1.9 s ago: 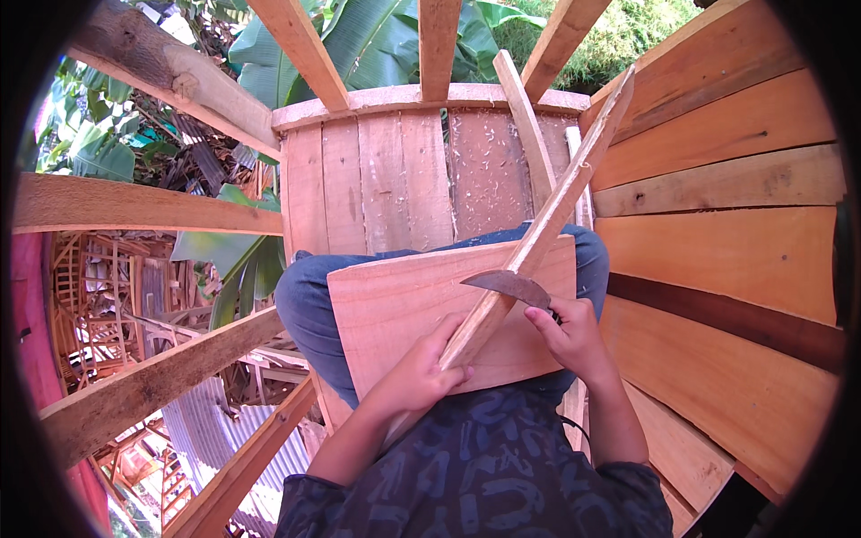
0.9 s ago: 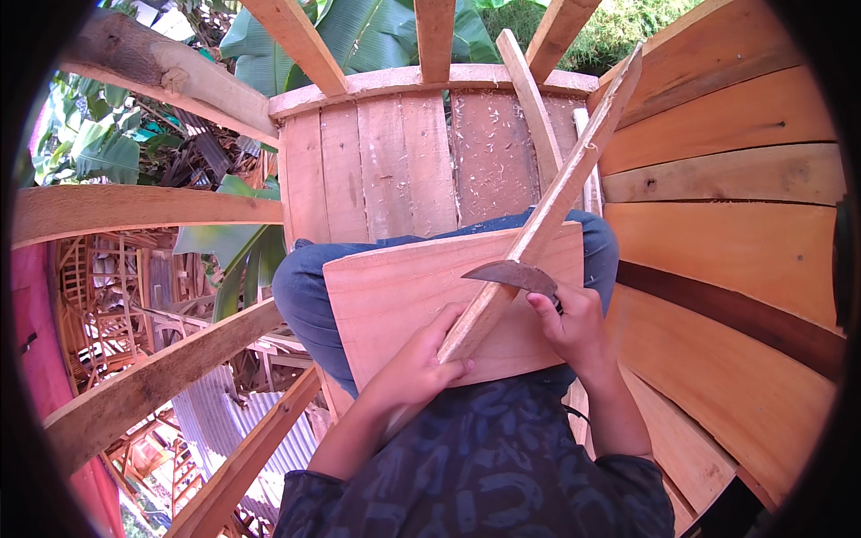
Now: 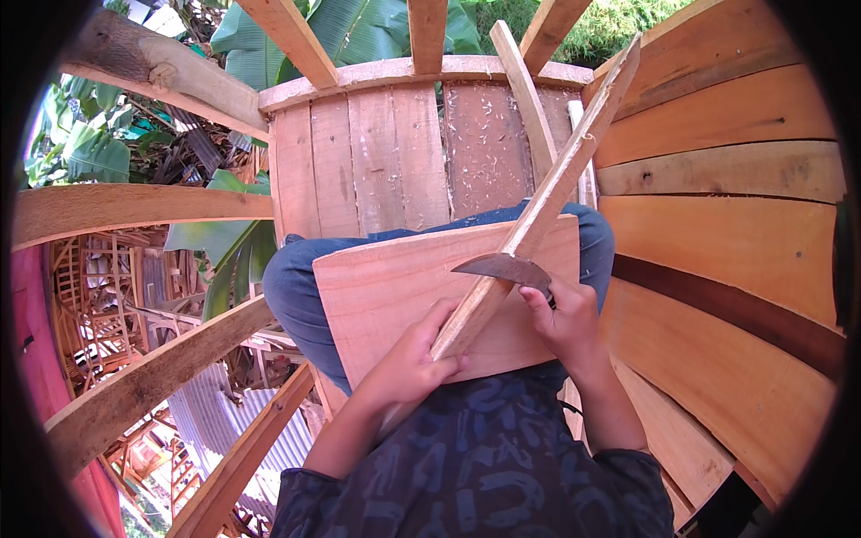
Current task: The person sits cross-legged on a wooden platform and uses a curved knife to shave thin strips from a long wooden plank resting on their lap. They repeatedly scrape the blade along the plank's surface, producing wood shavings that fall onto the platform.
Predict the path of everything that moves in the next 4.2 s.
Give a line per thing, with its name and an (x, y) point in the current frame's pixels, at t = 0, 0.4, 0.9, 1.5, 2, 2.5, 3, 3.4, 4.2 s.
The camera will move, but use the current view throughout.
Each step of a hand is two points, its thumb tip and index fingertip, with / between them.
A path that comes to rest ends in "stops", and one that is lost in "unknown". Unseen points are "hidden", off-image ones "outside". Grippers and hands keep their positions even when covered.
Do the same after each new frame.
curved knife: (517, 270) (576, 242) (492, 307) (519, 267) (593, 220) (533, 260) (636, 253) (576, 203) (709, 177)
right hand: (516, 292)/(535, 292) (554, 268)/(569, 269) (505, 309)/(527, 305) (515, 288)/(535, 290) (565, 247)/(580, 264) (523, 276)/(555, 280) (617, 264)/(617, 278) (587, 212)/(597, 244) (690, 200)/(675, 238)

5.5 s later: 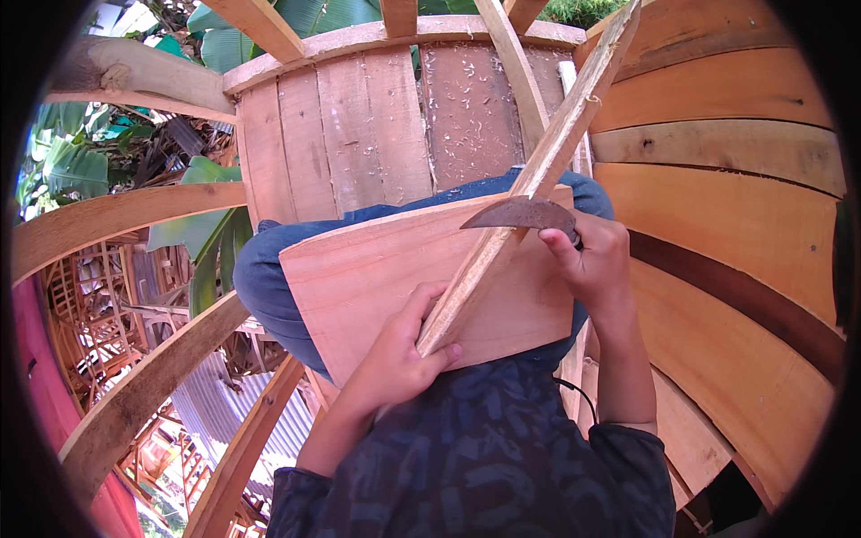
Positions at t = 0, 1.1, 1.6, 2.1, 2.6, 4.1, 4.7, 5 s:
long rough wooden plank: (523, 202) (528, 201) (530, 198) (526, 195) (544, 200) (511, 175) (527, 181) (527, 185)
curved knife: (537, 214) (533, 214) (601, 161) (511, 233) (532, 257) (529, 250) (561, 261) (638, 167)
left hand: (463, 355)/(457, 293) (463, 351)/(459, 292) (465, 351)/(459, 292) (466, 348)/(459, 288) (474, 347)/(459, 289) (459, 350)/(423, 291) (461, 352)/(433, 296) (452, 356)/(425, 303)
right hand: (531, 234)/(566, 238) (524, 245)/(561, 246) (567, 198)/(575, 215) (502, 254)/(541, 251) (511, 293)/(520, 249) (523, 266)/(565, 266) (549, 281)/(583, 281) (634, 189)/(643, 229)

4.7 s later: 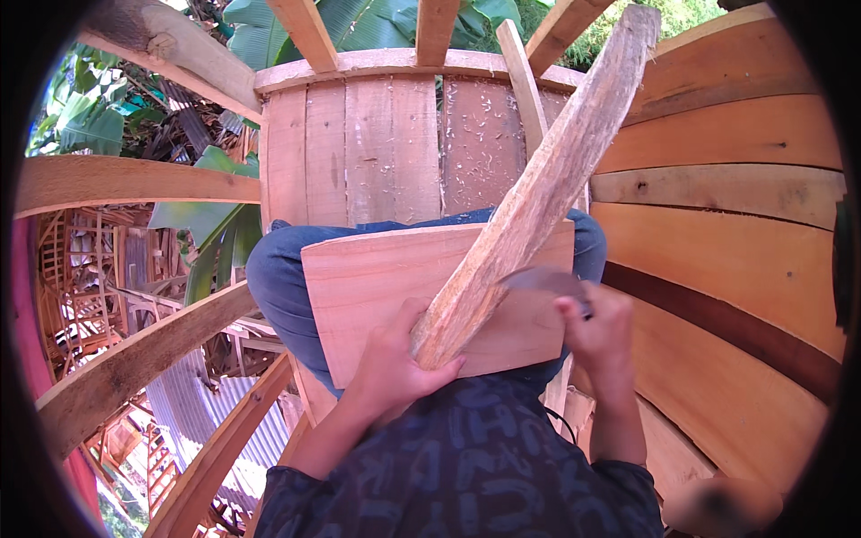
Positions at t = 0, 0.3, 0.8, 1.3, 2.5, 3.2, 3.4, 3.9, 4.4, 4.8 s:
long rough wooden plank: (531, 208) (531, 213) (538, 232) (528, 228) (514, 240) (483, 227) (486, 231) (491, 231) (493, 230) (496, 226)
curved knife: (557, 282) (631, 203) (551, 255) (547, 238) (487, 315) (471, 301) (463, 302) (504, 282) (479, 295) (492, 286)
left hand: (458, 361)/(436, 307) (450, 365)/(429, 313) (458, 372)/(425, 301) (443, 390)/(421, 345) (445, 379)/(418, 346) (412, 373)/(384, 350) (422, 373)/(394, 351) (425, 373)/(397, 350) stops
right hand: (546, 297)/(575, 302) (626, 222)/(632, 260) (499, 288)/(493, 283) (515, 268)/(515, 264) (486, 326)/(525, 330) (470, 324)/(501, 328) (466, 322)/(503, 328) (508, 303)/(540, 318) (487, 297)/(527, 306) (498, 302)/(534, 315)

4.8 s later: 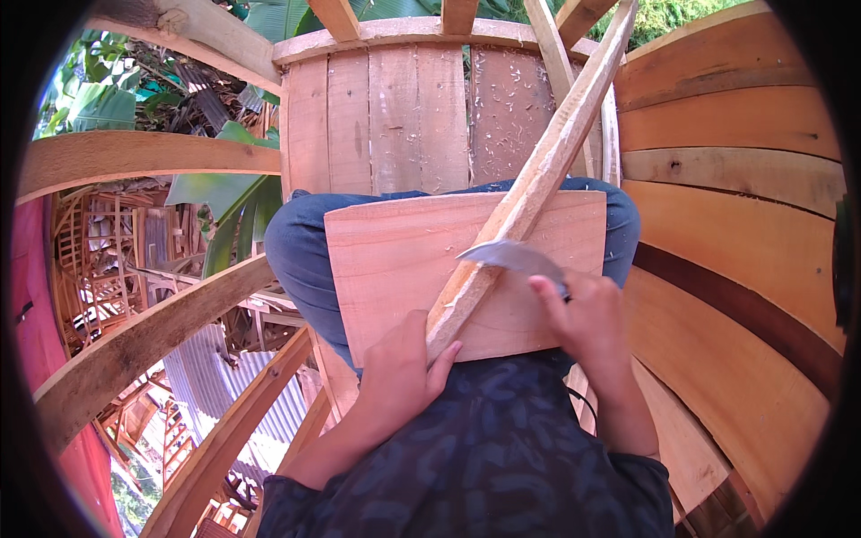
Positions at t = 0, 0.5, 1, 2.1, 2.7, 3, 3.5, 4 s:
long rough wooden plank: (530, 196) (525, 203) (524, 204) (550, 197) (551, 198) (557, 203) (552, 206) (555, 210)
curved knife: (525, 260) (572, 244) (605, 228) (650, 212) (615, 201) (543, 281) (637, 218) (562, 259)
left hand: (457, 346)/(428, 319) (450, 354)/(420, 332) (440, 357)/(416, 336) (449, 359)/(429, 330) (454, 354)/(434, 324) stops
right hand: (530, 276)/(565, 292) (574, 264)/(593, 284) (601, 246)/(613, 273) (643, 233)/(647, 263) (605, 224)/(621, 252) (548, 292)/(581, 302) (628, 241)/(639, 264) (565, 263)/(599, 280)

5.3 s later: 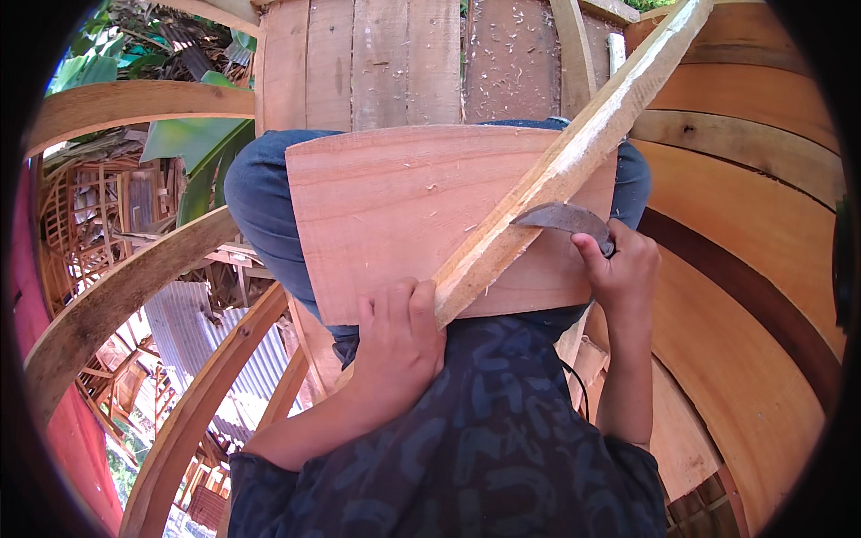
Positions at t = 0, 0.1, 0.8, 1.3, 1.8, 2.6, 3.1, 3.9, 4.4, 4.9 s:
long rough wooden plank: (568, 168) (570, 167) (569, 175) (568, 173) (567, 171) (563, 168) (557, 175) (545, 157) stops
curved knife: (574, 219) (652, 177) (648, 201) (673, 182) (641, 165) (594, 186) (549, 221) (569, 173) (508, 227) (571, 173)
right hand: (565, 232)/(610, 251) (641, 198)/(649, 236) (632, 221)/(638, 243) (669, 196)/(669, 240) (636, 182)/(642, 224) (595, 193)/(625, 226) (537, 236)/(583, 248) (560, 189)/(594, 212) (530, 228)/(565, 241) (559, 203)/(583, 227)

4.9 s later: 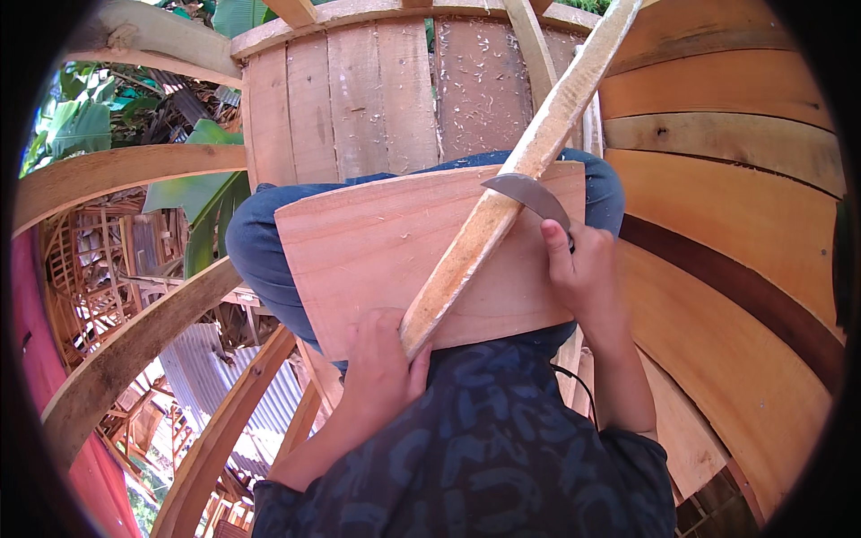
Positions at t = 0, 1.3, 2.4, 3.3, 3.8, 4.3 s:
curved knife: (541, 199) (544, 190) (534, 223) (510, 215) (505, 213) (510, 207)
right hand: (530, 231)/(559, 248) (538, 207)/(576, 221) (532, 238)/(559, 253) (502, 240)/(542, 252) (508, 232)/(549, 240) (509, 229)/(549, 240)

